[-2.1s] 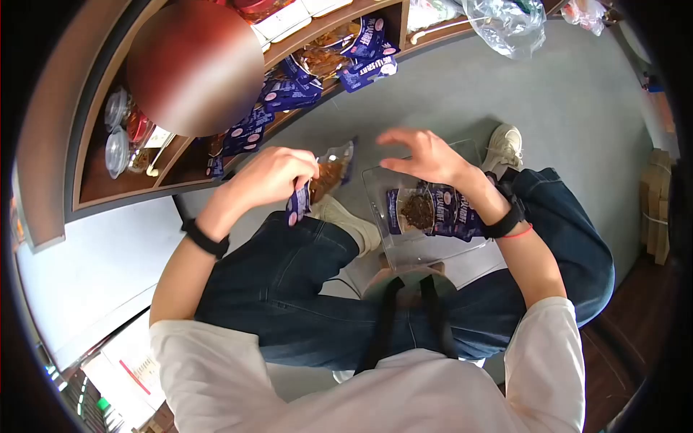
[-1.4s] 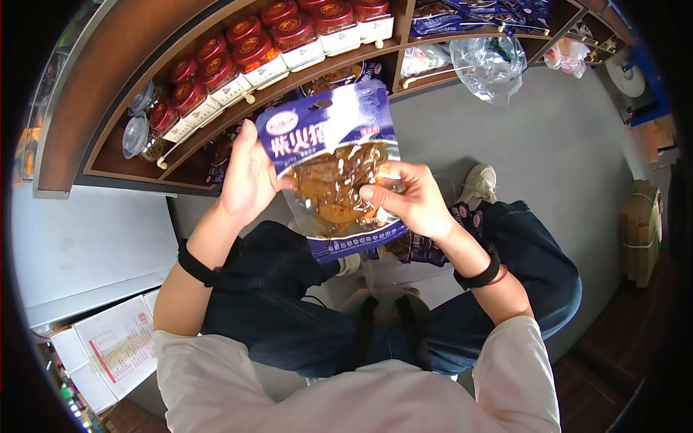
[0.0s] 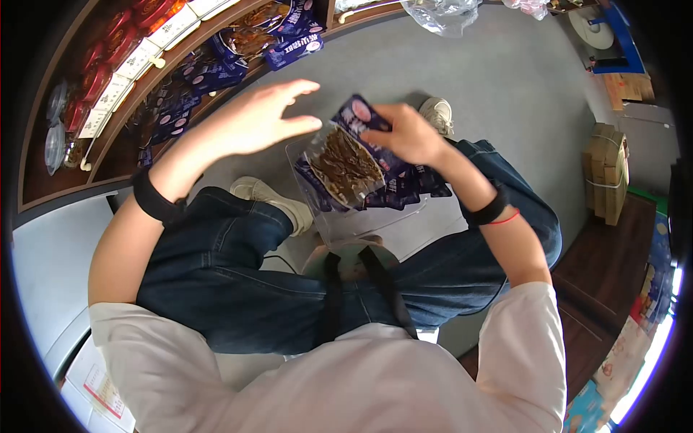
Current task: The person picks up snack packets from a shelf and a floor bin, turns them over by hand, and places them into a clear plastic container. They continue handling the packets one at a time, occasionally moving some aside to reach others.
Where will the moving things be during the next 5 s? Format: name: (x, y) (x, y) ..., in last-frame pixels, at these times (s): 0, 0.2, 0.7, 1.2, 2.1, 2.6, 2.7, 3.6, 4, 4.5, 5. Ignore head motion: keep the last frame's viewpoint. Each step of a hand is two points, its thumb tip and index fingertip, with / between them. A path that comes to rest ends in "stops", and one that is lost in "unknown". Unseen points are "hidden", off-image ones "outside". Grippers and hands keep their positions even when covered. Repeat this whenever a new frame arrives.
purple snack packet: (344, 160) (346, 180) (338, 188) (343, 196) (350, 200) stops
first bunch of purple snack packets: (157, 121) (157, 121) (157, 121) (157, 121) (160, 125) (155, 142) (158, 143) (168, 144) (162, 131) (177, 136) (111, 155)
left hand: (310, 115)/(310, 88) (250, 80)/(258, 65) (129, 127)/(140, 118) (146, 139)/(147, 126) (158, 126)/(159, 107) (147, 155)/(147, 132) (144, 162)/(140, 134) (153, 141)/(152, 123) (150, 147)/(151, 125) (143, 161)/(146, 146) (95, 279)/(80, 286)
right hand: (368, 139)/(364, 119) (363, 171)/(365, 159) (333, 161)/(344, 145) (335, 188)/(336, 180) (281, 147)/(280, 145) (221, 145)/(219, 139) (225, 149)/(223, 147) (208, 141)/(215, 143) (177, 134)/(178, 130) (203, 109)/(183, 119) outside/(213, 82)

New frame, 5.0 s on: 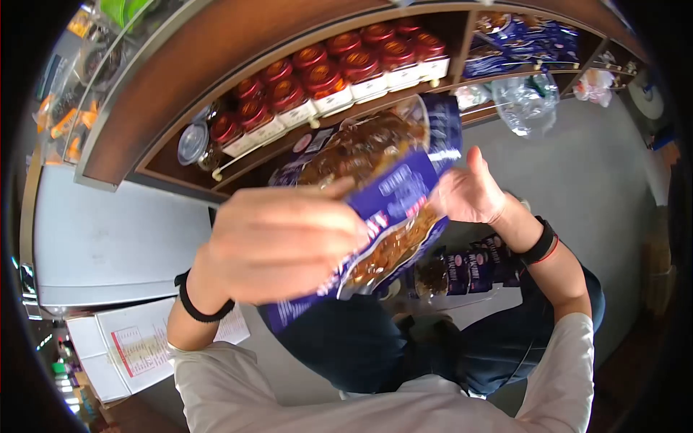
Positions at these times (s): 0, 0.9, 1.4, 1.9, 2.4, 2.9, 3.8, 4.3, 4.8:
first bunch of purple snack packets: (363, 200) (509, 306) (388, 250) (375, 244) (394, 248) (351, 188) (437, 197) (499, 175) (464, 269)
left hand: (339, 260)/(314, 260) (469, 299)/(423, 296) (322, 138)/(313, 153) (343, 157)/(336, 171) (371, 180)/(355, 190) (263, 121)/(264, 125) (373, 154)/(377, 154) (465, 165)/(450, 128) (447, 268)/(459, 246)
right hand: (473, 142)/(395, 173) (566, 141)/(555, 103) (456, 300)/(422, 282) (412, 262)/(435, 169) (408, 264)/(414, 207) (531, 156)/(490, 128) (478, 196)/(458, 173) (489, 165)/(494, 132) (477, 278)/(481, 265)

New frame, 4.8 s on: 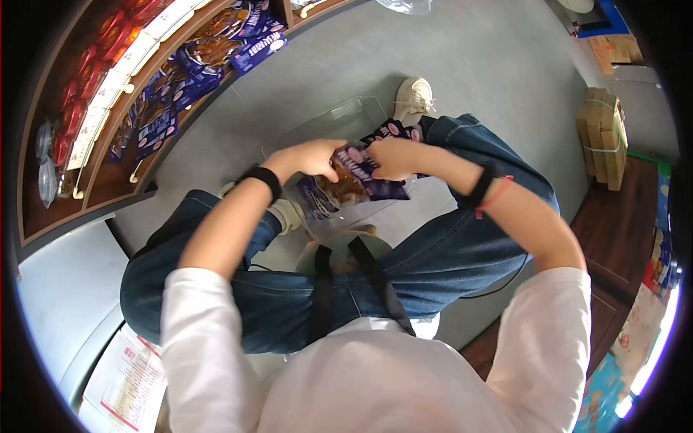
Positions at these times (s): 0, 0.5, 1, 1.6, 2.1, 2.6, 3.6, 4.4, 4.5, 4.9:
first bunch of purple snack packets: (352, 176) (340, 186) (343, 187) (330, 189) stops
left hand: (336, 180)/(344, 149) (325, 181)/(310, 157) (334, 184)/(323, 157) (414, 176)/(406, 177) (430, 185)/(420, 182) (411, 211)/(401, 212) (234, 107)/(227, 102) (168, 155)/(154, 118) (159, 147)/(154, 120) (160, 140)/(157, 119)
right hand: (377, 181)/(379, 164) (350, 159)/(368, 151) (354, 144)/(358, 143) (359, 110)/(357, 112) (364, 114)/(363, 114) (354, 116)/(353, 122) (321, 168)/(310, 143) (195, 153)/(191, 147) (194, 159)/(189, 149) (112, 212)/(115, 198)

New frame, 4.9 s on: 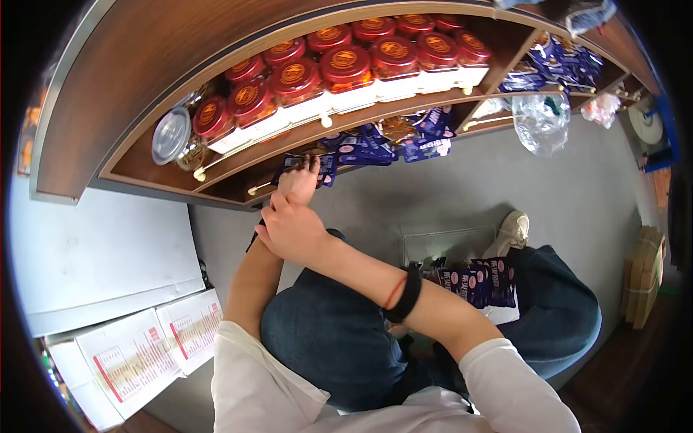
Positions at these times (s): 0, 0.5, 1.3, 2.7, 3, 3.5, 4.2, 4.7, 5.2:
second bunch of purple snack packets: (309, 168) (312, 167) (307, 188) (482, 226) (480, 201) (508, 209) (438, 192) (484, 197) (495, 222)
left hand: (311, 179)/(316, 158) (312, 177)/(313, 159) (259, 184)/(278, 164) (450, 235)/(459, 214) (439, 211)/(440, 182) (445, 215)/(436, 177) (399, 185)/(404, 161) (468, 252)/(485, 209) (470, 246)/(469, 207)
right hand: (259, 230)/(266, 218) (266, 248)/(274, 239) (398, 204)/(396, 186) (527, 241)/(512, 203) (569, 198)/(564, 198) (590, 237)/(596, 203) (590, 201)/(599, 178) (480, 276)/(489, 253) (552, 230)/(560, 193)

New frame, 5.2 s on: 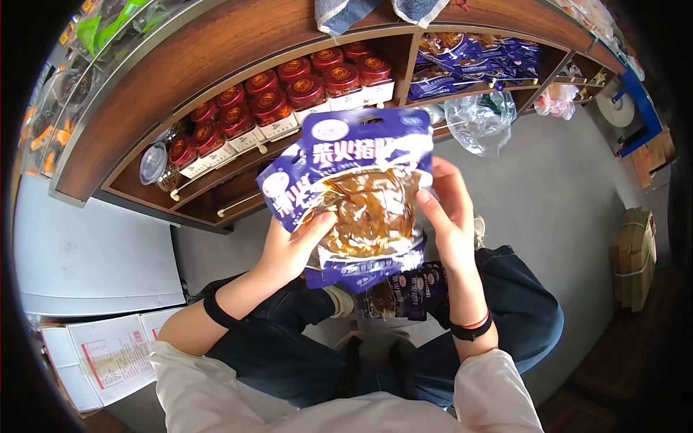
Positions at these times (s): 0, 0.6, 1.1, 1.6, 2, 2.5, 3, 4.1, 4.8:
second bunch of purple snack packets: (361, 200) (376, 210) (371, 217) (393, 305) (381, 300) (378, 303) (380, 305) (378, 303) (379, 309)
left hand: (328, 217)/(328, 188) (322, 212)/(327, 182) (359, 228)/(357, 193) (386, 298)/(405, 293) (380, 271)/(381, 266) (385, 274)/(385, 273) (387, 270)/(392, 263) (392, 273)/(397, 271) (400, 275)/(405, 273)
right hand: (414, 197)/(423, 165) (409, 194)/(417, 168) (397, 216)/(445, 157) (405, 306)/(405, 285) (383, 295)/(394, 286) (419, 276)/(421, 273) (442, 279)/(433, 274) (424, 290)/(419, 282) (429, 281)/(421, 276)

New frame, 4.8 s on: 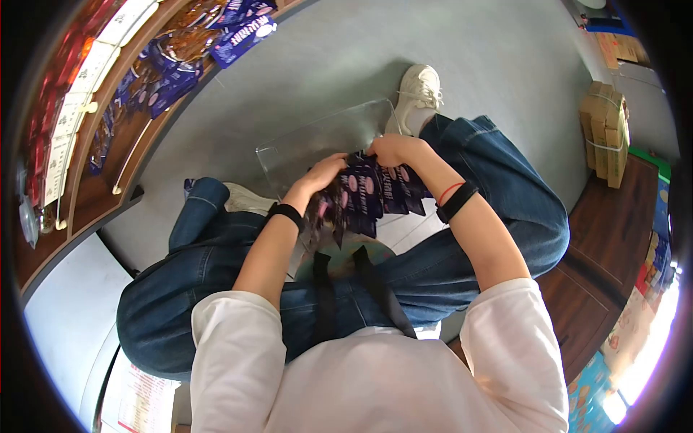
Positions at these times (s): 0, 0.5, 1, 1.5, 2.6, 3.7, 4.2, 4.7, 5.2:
second bunch of purple snack packets: (330, 208) (342, 198) (328, 195) (328, 195) (328, 195) hidden hidden hidden hidden
purple snack packet: (191, 185) (191, 185) (191, 185) (196, 211) (296, 44) (260, 188) (299, 276) (256, 406) hidden
purple snack packet: hidden (185, 42) (185, 42) (185, 42) (220, 26) (208, 52) (237, 121) hidden hidden
left hand: (341, 164)/(346, 157) (330, 151)/(329, 150) (136, 206)/(137, 199) (200, 199)/(199, 194) (217, 16)/outside (155, 209)/(154, 183) (220, 306)/(213, 294) unknown
right hand: (382, 164)/(368, 158) (309, 112)/(299, 107) (244, 128)/(237, 125) (233, 121)/(234, 116) (321, 57)/(319, 51) (293, 82)/(278, 85) (342, 43)/(309, 51) unknown

